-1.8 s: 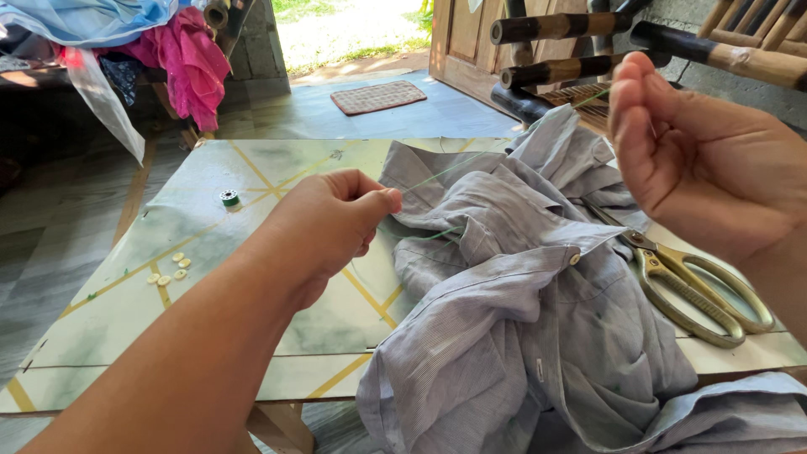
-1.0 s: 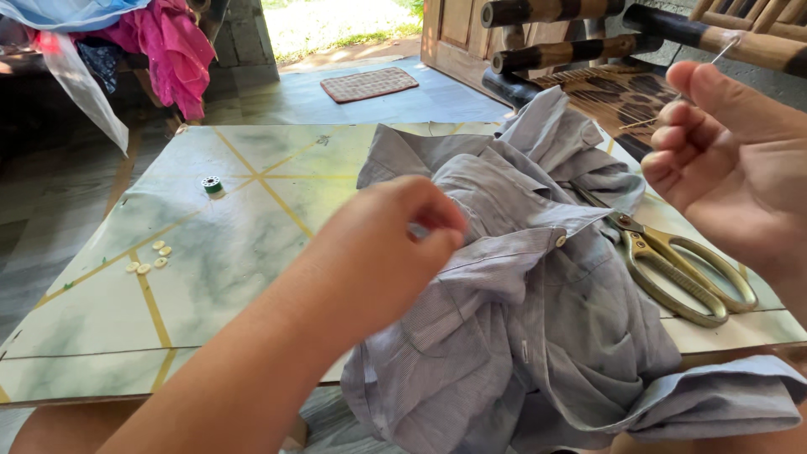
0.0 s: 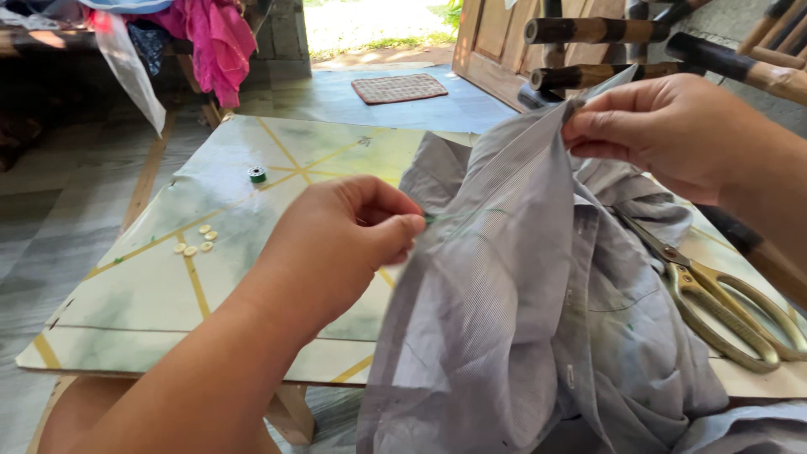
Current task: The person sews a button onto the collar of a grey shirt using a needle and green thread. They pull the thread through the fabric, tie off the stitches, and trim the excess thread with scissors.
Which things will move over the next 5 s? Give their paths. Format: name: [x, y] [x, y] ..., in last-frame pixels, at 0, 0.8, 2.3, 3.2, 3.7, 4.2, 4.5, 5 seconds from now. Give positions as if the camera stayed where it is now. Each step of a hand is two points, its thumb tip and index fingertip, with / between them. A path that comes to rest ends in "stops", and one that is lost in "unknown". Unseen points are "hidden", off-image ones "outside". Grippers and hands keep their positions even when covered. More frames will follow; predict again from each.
grey shirt: [530, 284] [545, 290] [577, 319] [552, 286] [504, 296] [514, 309] [529, 312] [513, 302]
needle with green thread: [574, 116] [560, 90] [559, 191] hidden hidden hidden hidden hidden
left hand: [411, 228]/[411, 232] [457, 235]/[454, 233] [531, 196]/[528, 214] [491, 301]/[484, 295] [393, 239]/[416, 234] [425, 243]/[431, 226] [460, 217]/[475, 214] [364, 230]/[383, 242]
right hand: [589, 117]/[572, 127] [572, 83]/[554, 91] [590, 198]/[582, 188] [584, 152]/[591, 164] [481, 92]/[473, 92] [478, 180]/[451, 177] [478, 172]/[473, 175] [415, 201]/[404, 191]

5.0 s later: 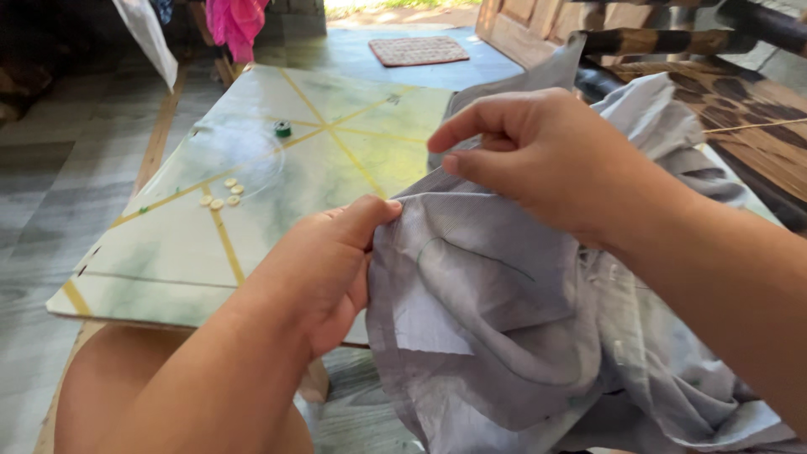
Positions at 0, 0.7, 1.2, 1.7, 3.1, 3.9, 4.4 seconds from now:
grey shirt: [555, 277] [474, 190] [462, 174] [491, 168] [659, 274] stops
needle with green thread: hidden hidden hidden hidden outside [740, 97] [662, 125]
small cream button: [233, 201] [233, 201] [233, 201] hidden [699, 72] [646, 109] [573, 106]
left hand: [395, 198]/[414, 212] [360, 236]/[373, 248] [377, 246]/[383, 237] [399, 249]/[402, 256] [700, 67]/[651, 113] [619, 121]/[587, 165] [562, 114]/[536, 141]
right hand: [451, 169]/[439, 158] [283, 193]/[279, 190] [254, 209]/[248, 205] [261, 220]/[269, 208] [720, 89]/[688, 90] [730, 126]/[687, 102] [704, 140]/[640, 123]

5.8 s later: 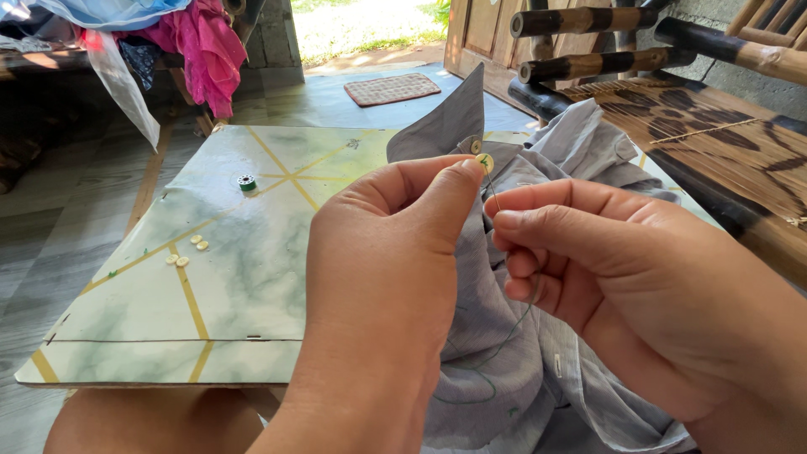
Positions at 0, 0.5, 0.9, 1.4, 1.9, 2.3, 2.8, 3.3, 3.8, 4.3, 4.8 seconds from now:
grey shirt: [517, 309] [517, 309] [517, 309] [517, 309] [517, 309] [517, 309] [517, 309] [517, 309] [494, 293] [503, 277] [478, 291]
needle with green thread: [496, 202] [498, 205] [587, 170] [570, 179] [565, 166] [542, 196] [563, 198] [568, 211] [595, 200] [615, 164] [592, 185]
small cream button: [484, 163] [485, 170] [487, 177] [503, 194] [424, 165] [420, 180] [462, 202] [492, 216] [522, 204] [570, 187] [548, 206]
left hand: [470, 160]/[475, 172] [471, 168]/[480, 181] [472, 176]/[480, 193] [492, 193]/[496, 207] [412, 166]/[420, 182] [407, 183]/[419, 193] [450, 204]/[461, 214] [432, 214]/[416, 212] [458, 152]/[443, 136] [455, 152]/[452, 155] [326, 141]/[341, 174]
right hand: [528, 209]/[502, 212] [528, 211]/[503, 214] [559, 188]/[545, 191] [532, 194]/[516, 209] [539, 189]/[503, 200] [534, 198]/[508, 214] [530, 204]/[494, 205] [532, 216]/[499, 225] [560, 202]/[524, 212] [611, 186]/[573, 197] [591, 206]/[552, 216]

